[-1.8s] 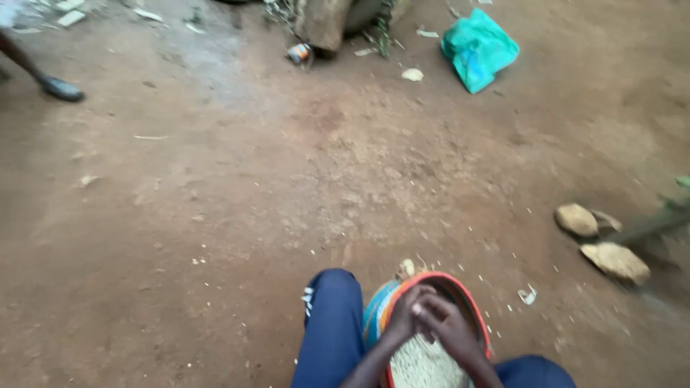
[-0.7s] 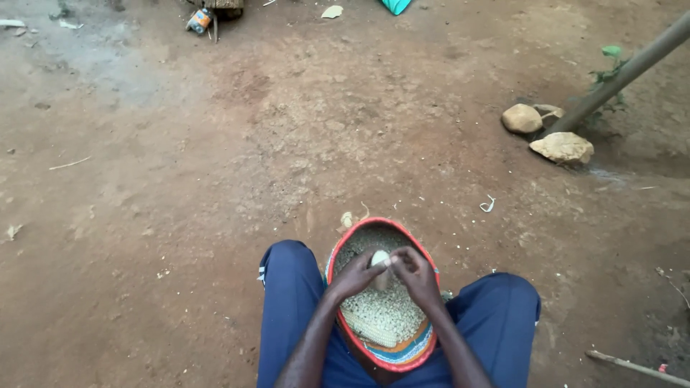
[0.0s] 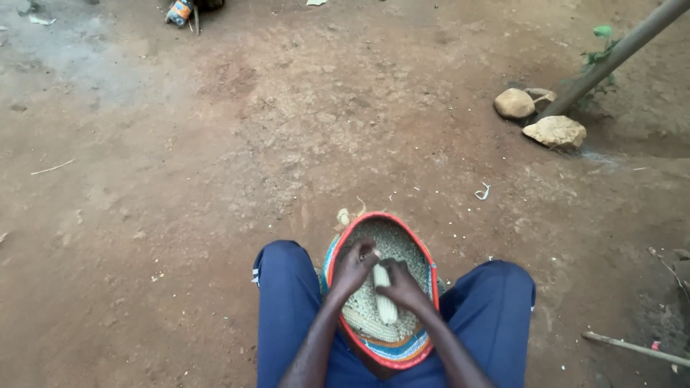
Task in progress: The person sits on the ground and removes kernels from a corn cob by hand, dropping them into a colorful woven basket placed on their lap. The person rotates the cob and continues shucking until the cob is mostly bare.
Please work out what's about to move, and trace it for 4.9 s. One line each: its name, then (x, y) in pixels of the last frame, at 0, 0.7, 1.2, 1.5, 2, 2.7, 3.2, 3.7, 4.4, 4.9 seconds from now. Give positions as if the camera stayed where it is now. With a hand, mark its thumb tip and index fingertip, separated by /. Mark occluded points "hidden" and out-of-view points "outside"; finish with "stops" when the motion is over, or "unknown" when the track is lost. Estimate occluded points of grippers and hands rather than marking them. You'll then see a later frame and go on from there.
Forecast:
white corn cob: (384, 292) (433, 275) (445, 309) (474, 294) (454, 298) (417, 242) (362, 221) (374, 220) (368, 221) (365, 219)
colorful woven basket with red rim: (382, 291) (381, 288) (383, 276) (403, 260) (388, 266) (384, 275) stops
left hand: (374, 259)/(373, 243) (350, 273)/(325, 267) (348, 300)/(346, 322) (355, 281)/(345, 308) (338, 291)/(327, 303) (411, 275)/(410, 251) (364, 242)/(364, 218) (380, 233)/(386, 219) (359, 224)/(372, 212) (355, 219)/(374, 211)
right hand: (381, 292)/(384, 264) (408, 271)/(428, 237) (430, 295)/(436, 268) (459, 274)/(472, 243) (441, 281)/(455, 252) (418, 217)/(420, 195) (381, 255)/(382, 243) (380, 261)/(381, 238) (368, 254)/(367, 239) (368, 256)/(366, 232)

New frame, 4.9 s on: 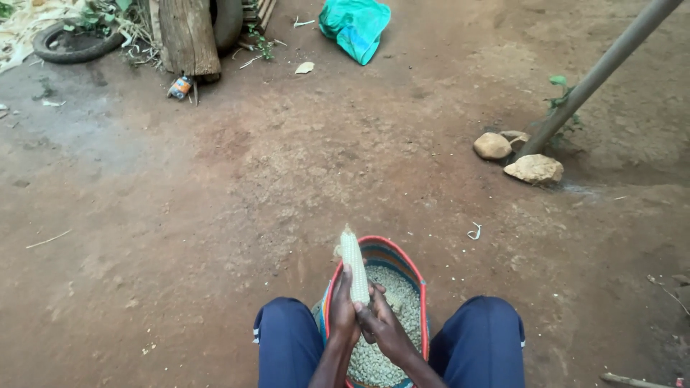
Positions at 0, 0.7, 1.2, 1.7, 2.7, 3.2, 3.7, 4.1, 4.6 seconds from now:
left hand: (345, 270)/(364, 260) (341, 269)/(362, 264) (354, 289)/(357, 259) (360, 299)/(347, 257) (360, 302)/(356, 260) (365, 303)/(356, 264) (365, 304)/(353, 268) (373, 300)/(354, 263) (368, 298)/(355, 263)
right hand: (360, 306)/(358, 282) (359, 307)/(357, 292) (368, 308)/(364, 297) (377, 303)/(371, 303) (370, 303)/(376, 286) (377, 307)/(373, 284) (381, 300)/(381, 284) (378, 301)/(377, 287) (378, 300)/(375, 289)

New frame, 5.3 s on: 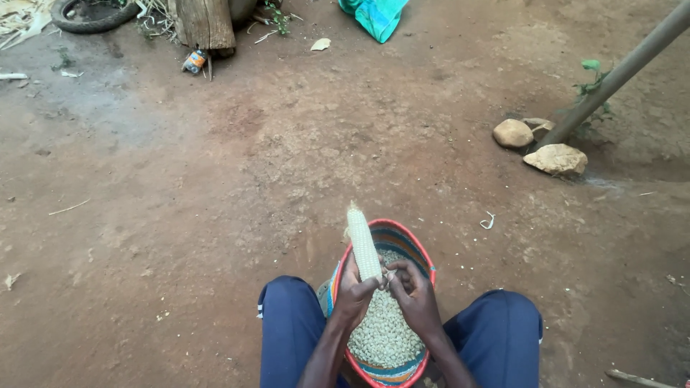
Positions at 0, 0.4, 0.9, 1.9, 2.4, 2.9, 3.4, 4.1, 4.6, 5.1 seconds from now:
white corn cob: (364, 247) (363, 247) (363, 248) (367, 267) (372, 268) (372, 267) (375, 266) (372, 263) (367, 254) (374, 252)
left hand: (378, 282)/(364, 240) (380, 281)/(370, 246) (384, 273)/(375, 249) (377, 278)/(380, 259) (383, 277)/(384, 261) (386, 278)/(385, 263) (367, 258)/(385, 257) (371, 257)/(383, 258) (378, 270)/(368, 241) (387, 270)/(370, 240)
right hand: (391, 280)/(388, 269) (390, 280)/(387, 269) (391, 280)/(388, 269) (365, 306)/(368, 284) (367, 307)/(378, 278) (369, 305)/(383, 278) (375, 304)/(373, 298) (371, 300)/(376, 305) (380, 285)/(377, 274) (392, 281)/(386, 267)

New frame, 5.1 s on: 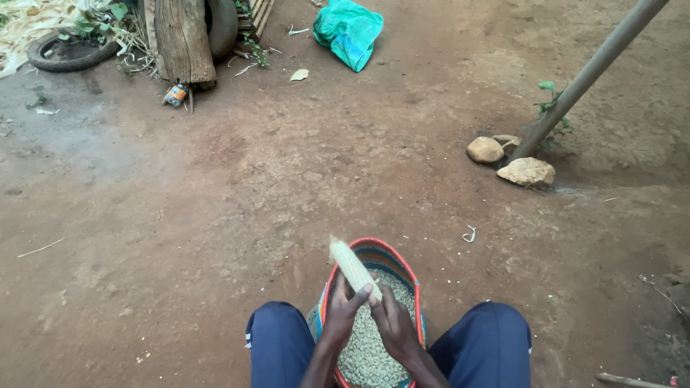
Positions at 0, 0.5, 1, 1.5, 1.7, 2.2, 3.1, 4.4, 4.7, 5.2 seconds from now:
white corn cob: (356, 272) (341, 264) (336, 264) (339, 267) (339, 268) (351, 275) (351, 274) (347, 283) stops
left hand: (369, 289)/(352, 260) (351, 291)/(344, 256) (359, 287)/(343, 262) (361, 297)/(351, 267) (358, 292)/(351, 268) (350, 284)/(372, 279) (360, 284)/(372, 279) (367, 287)/(361, 282) (367, 287)/(355, 277) (368, 287)/(347, 274)
right hand: (375, 300)/(369, 286) (394, 285)/(389, 281) (386, 294)/(381, 289) (380, 298)/(376, 296) (381, 298)/(377, 297) (366, 309)/(361, 290) (369, 306)/(359, 289) (363, 317)/(364, 285) (359, 318)/(365, 295) (365, 315)/(366, 303)

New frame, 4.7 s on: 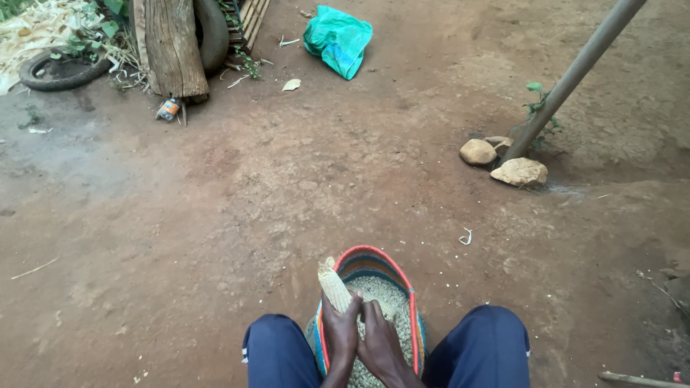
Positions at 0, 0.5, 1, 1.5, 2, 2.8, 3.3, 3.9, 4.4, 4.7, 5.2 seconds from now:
white corn cob: (339, 294) (341, 291) (346, 292) (348, 286) (347, 284) (334, 278) (336, 278) (344, 278) (343, 278) (346, 279) (348, 286)
left hand: (358, 298)/(346, 289) (360, 299)/(339, 286) (362, 301)/(345, 289) (362, 301)/(345, 287) (362, 301)/(350, 288) (359, 296)/(345, 284) (356, 307)/(345, 281) (354, 309)/(343, 275) (353, 315)/(339, 277) (356, 306)/(340, 277) (361, 310)/(343, 279)
right hand: (352, 330)/(358, 306) (359, 326)/(359, 315) (361, 322)/(361, 318) (362, 321)/(359, 322) (362, 317)/(366, 319) (366, 309)/(368, 309) (367, 308)/(368, 309) (367, 307)/(368, 308) (368, 307)/(368, 306) (363, 314)/(361, 305) (358, 318)/(360, 312)

